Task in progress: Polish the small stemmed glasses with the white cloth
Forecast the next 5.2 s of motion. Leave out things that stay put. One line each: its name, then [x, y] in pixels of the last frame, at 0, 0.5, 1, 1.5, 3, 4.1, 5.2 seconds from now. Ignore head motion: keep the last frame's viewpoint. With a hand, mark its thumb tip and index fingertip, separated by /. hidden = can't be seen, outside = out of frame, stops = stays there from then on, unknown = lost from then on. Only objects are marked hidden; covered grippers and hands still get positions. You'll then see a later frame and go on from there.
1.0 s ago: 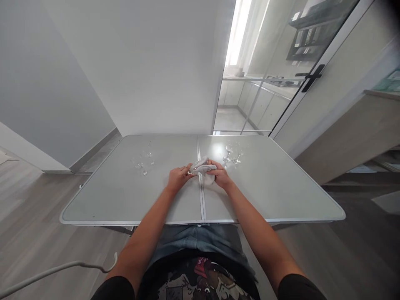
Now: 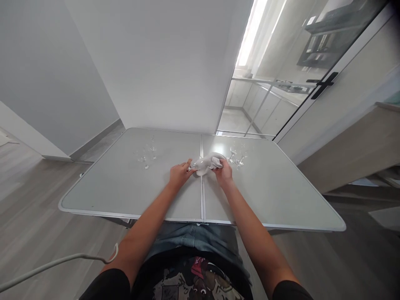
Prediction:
small clear stemmed glass: [198, 166] [199, 169] [199, 168] [199, 169] [202, 168] [202, 163] [208, 173]
left hand: [196, 170]/[191, 161] [198, 174]/[195, 164] [197, 173]/[195, 163] [199, 174]/[196, 165] [202, 175]/[199, 165] [199, 166]/[198, 175] [204, 176]/[201, 183]
right hand: [219, 160]/[218, 161] [211, 175]/[212, 168] [210, 174]/[211, 170] [211, 172]/[214, 170] [216, 168]/[221, 165] [220, 158]/[209, 161] [212, 179]/[207, 164]

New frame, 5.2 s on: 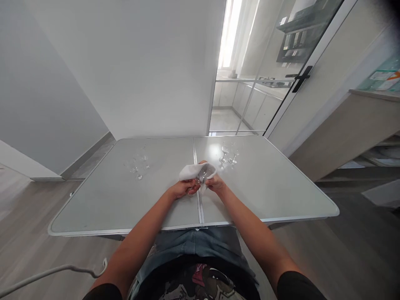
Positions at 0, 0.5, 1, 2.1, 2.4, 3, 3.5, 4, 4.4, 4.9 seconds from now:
white cloth: [196, 171] [199, 177] hidden [195, 166] [192, 175] [190, 171] [190, 177] [188, 181] [189, 180] [196, 179]
small clear stemmed glass: [201, 177] [202, 177] [203, 177] hidden hidden [193, 165] [192, 167] [184, 166] stops
left hand: [198, 180]/[196, 187] [196, 180]/[194, 184] [198, 181]/[193, 186] [190, 178]/[191, 180] [192, 182]/[191, 185] [193, 173]/[191, 181] [190, 173]/[191, 175] [181, 165]/[185, 161] [188, 171]/[185, 161] [182, 168]/[187, 162]
right hand: [205, 182]/[200, 168] [194, 177]/[198, 178] unknown

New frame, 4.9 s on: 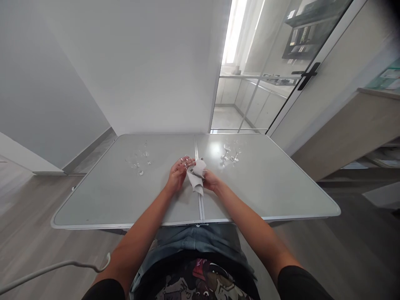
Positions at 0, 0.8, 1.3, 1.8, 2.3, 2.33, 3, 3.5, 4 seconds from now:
white cloth: [197, 176] [190, 179] [188, 180] [189, 177] [196, 187] [197, 188] [196, 183] [211, 156] [197, 165]
left hand: [183, 165]/[188, 158] [184, 164]/[185, 156] [181, 164]/[184, 157] [183, 164]/[186, 158] [180, 175]/[189, 163] [180, 175]/[189, 163] [180, 170]/[187, 160] [178, 163]/[175, 155] [187, 165]/[181, 155]
right hand: [193, 171]/[193, 173] [190, 174]/[192, 176] [189, 174]/[191, 176] [190, 173]/[193, 175] [194, 184]/[194, 182] [194, 182]/[194, 181] [194, 177]/[193, 177] [214, 159]/[213, 157] [196, 168]/[198, 162]

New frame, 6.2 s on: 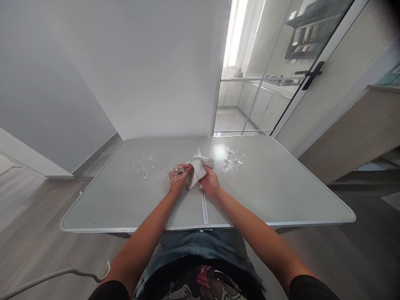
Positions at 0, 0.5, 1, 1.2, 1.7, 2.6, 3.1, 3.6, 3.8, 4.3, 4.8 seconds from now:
white cloth: [199, 169] [202, 167] [199, 170] [202, 166] [201, 168] [199, 169] [201, 166] [211, 164] [202, 171] [208, 163] [189, 171]
small clear stemmed glass: [179, 173] [185, 177] [182, 172] [182, 174] [181, 172] [186, 174] [191, 164] [206, 175] [206, 174] [207, 173] [184, 159]
left hand: [191, 168]/[190, 166] [197, 173]/[193, 170] [192, 169]/[190, 167] [193, 170]/[190, 167] [193, 169]/[191, 168] [196, 171]/[194, 171] [198, 173]/[196, 178] [204, 184]/[199, 190] [204, 182]/[198, 189] [204, 180]/[200, 185] [195, 171]/[192, 174]
right hand: [204, 164]/[197, 163] [208, 162]/[199, 162] [205, 164]/[199, 164] [207, 162]/[200, 161] [205, 163]/[200, 163] [204, 164]/[196, 164] [203, 164]/[199, 168] [213, 163]/[211, 166] [204, 177]/[202, 174] [216, 158]/[205, 161] [191, 179]/[187, 174]

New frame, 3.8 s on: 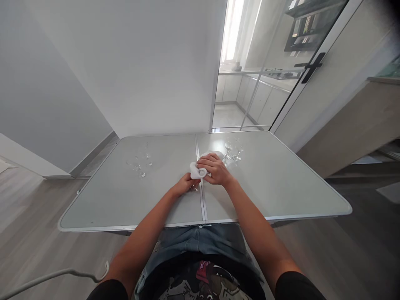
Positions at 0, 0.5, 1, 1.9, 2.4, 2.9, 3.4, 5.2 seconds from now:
white cloth: [200, 168] [206, 161] [187, 169] [200, 181] [200, 181] [210, 175] [256, 175] [253, 170]
small clear stemmed glass: [204, 171] [206, 170] [182, 156] [194, 162] [195, 162] [211, 161] [255, 158] [246, 154]
left hand: [202, 180]/[197, 186] [202, 177]/[198, 183] [193, 168]/[190, 171] [194, 171]/[196, 172] [191, 172]/[194, 170] [194, 169]/[191, 168] [195, 170]/[193, 173] [152, 164]/[154, 167]
right hand: [202, 174]/[200, 171] [213, 155]/[203, 159] [189, 177]/[184, 172] [193, 169]/[192, 166] [195, 170]/[193, 169] [207, 162]/[205, 161] [252, 158]/[253, 158] [248, 160]/[253, 158]

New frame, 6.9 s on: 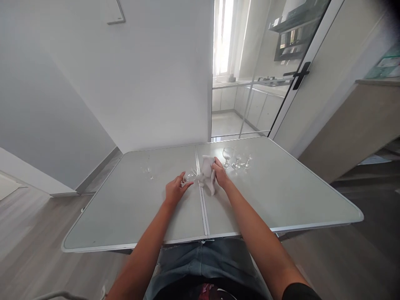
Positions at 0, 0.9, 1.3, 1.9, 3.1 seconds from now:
white cloth: [215, 175] [209, 171] [195, 172] [196, 177] [194, 177]
small clear stemmed glass: [189, 177] [190, 177] [190, 180] stops

